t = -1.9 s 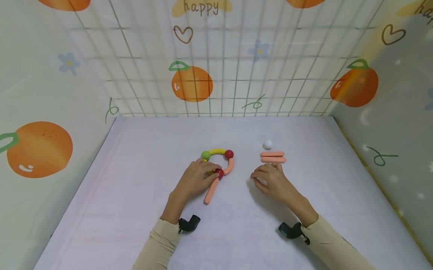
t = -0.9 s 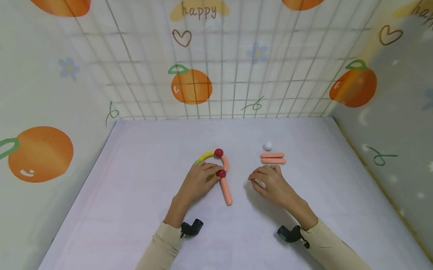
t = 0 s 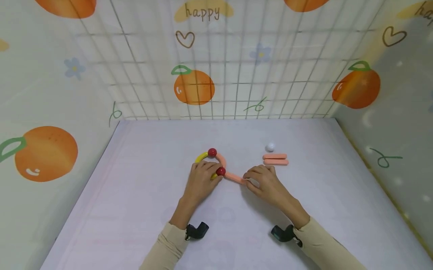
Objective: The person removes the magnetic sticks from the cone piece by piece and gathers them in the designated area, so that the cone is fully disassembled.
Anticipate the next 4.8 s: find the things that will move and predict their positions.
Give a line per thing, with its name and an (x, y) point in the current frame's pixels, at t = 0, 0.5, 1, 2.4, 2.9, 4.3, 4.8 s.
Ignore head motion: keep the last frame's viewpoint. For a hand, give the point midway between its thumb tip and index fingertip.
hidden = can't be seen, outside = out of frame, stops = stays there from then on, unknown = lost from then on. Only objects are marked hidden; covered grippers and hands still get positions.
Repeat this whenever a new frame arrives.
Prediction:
straight pink magnetic stick: (235, 178) (238, 176) (237, 171) (270, 161) (274, 163) (276, 166) (278, 165)
red magnetic ball: (212, 152) (211, 154) (203, 157) (204, 158) (204, 158) (205, 157) (208, 156)
curved yellow magnetic stick: (201, 157) (200, 158) (196, 163) stops
left hand: (221, 171) (221, 172) (221, 171) (224, 171) (224, 172) (225, 171) (208, 165)
right hand: (243, 181) (241, 178) (242, 170) (275, 162) (280, 165) (275, 168) (249, 172)

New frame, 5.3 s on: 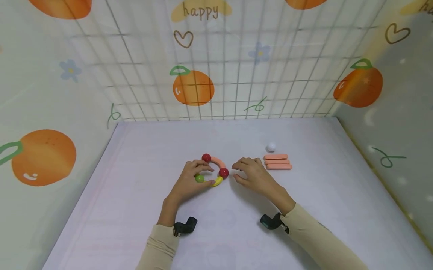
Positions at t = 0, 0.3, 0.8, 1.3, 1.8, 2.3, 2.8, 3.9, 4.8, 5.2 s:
red magnetic ball: (224, 173) (224, 172) (224, 172) (230, 171) (248, 166) (275, 151) (285, 145) (279, 147) stops
left hand: (212, 177) (214, 182) (215, 182) (215, 182) (206, 167) (201, 166) (201, 166) (199, 166) (200, 180) (205, 179)
right hand: (232, 173) (224, 173) (221, 173) (228, 173) (245, 167) (272, 153) (284, 145) (280, 145) (232, 172) (221, 177)

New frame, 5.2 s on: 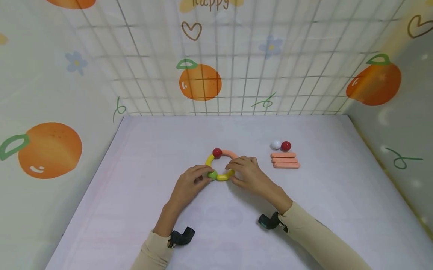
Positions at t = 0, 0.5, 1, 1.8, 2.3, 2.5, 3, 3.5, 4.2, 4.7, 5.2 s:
red magnetic ball: (217, 153) (217, 153) (217, 153) (217, 153) (217, 153) (217, 153) (217, 153) (217, 153) (205, 159) (200, 163) (200, 163)
green magnetic ball: (212, 175) (212, 175) (212, 174) (212, 174) (212, 174) (212, 174) (212, 174) (212, 174) (220, 177) (223, 173) (223, 173)
curved yellow magnetic stick: (225, 177) (225, 178) (248, 169) (279, 170) (285, 172) stops
curved yellow magnetic stick: (209, 161) (209, 161) (209, 161) (209, 161) (209, 161) (209, 161) (209, 161) (210, 161) (209, 174) (211, 175) (212, 177)
curved pink magnetic stick: (231, 154) (230, 154) (231, 154) (231, 154) (231, 154) (231, 154) (231, 154) (231, 154) (217, 152) (205, 153) (205, 153)
right hand: (227, 174) (227, 179) (248, 172) (278, 171) (284, 174) (285, 173) (285, 172) (271, 177) (248, 182) (228, 174) (221, 174)

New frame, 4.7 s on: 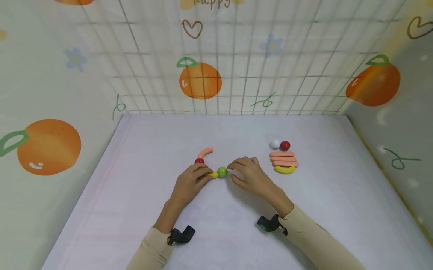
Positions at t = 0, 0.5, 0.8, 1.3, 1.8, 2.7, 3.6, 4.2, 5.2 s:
green magnetic ball: (222, 172) (222, 171) (224, 173) (224, 172) (224, 172) (237, 165) (271, 148) (287, 141) (296, 146)
right hand: (228, 173) (220, 173) (221, 174) (222, 174) (223, 173) (236, 165) (269, 150) (285, 142) (293, 146)

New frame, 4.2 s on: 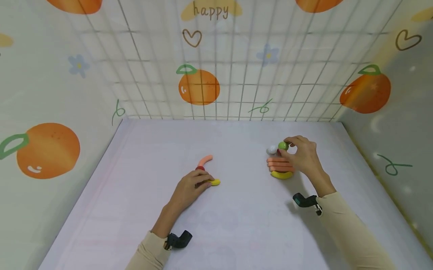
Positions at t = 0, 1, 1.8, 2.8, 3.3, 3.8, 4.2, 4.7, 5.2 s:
red magnetic ball: (200, 169) (200, 169) hidden (206, 173) stops
green magnetic ball: (283, 146) (292, 151) stops
curved yellow magnetic stick: (212, 182) (213, 182) (211, 181) (219, 179) (217, 179) (217, 180) (224, 178) (259, 169) (280, 173)
left hand: (211, 183) (211, 183) (204, 175) stops
right hand: (281, 147) (289, 151) (278, 151) (225, 178) (219, 181) (219, 181) (225, 180) (259, 173) (279, 175)

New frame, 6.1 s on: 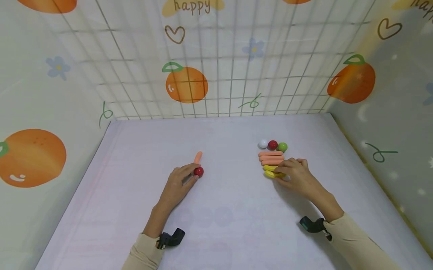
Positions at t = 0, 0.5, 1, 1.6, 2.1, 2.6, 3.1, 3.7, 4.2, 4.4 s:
red magnetic ball: (198, 172) (199, 172) (203, 173) (208, 177) (206, 180) (210, 182) (236, 155) (248, 143) (254, 139) (255, 139)
curved pink magnetic stick: (198, 157) (198, 158) (200, 160) (203, 164) (199, 171) stops
right hand: (274, 176) (274, 176) (256, 176) (215, 178) (205, 181) (210, 184) (234, 157) (246, 145) (252, 141) (252, 141)

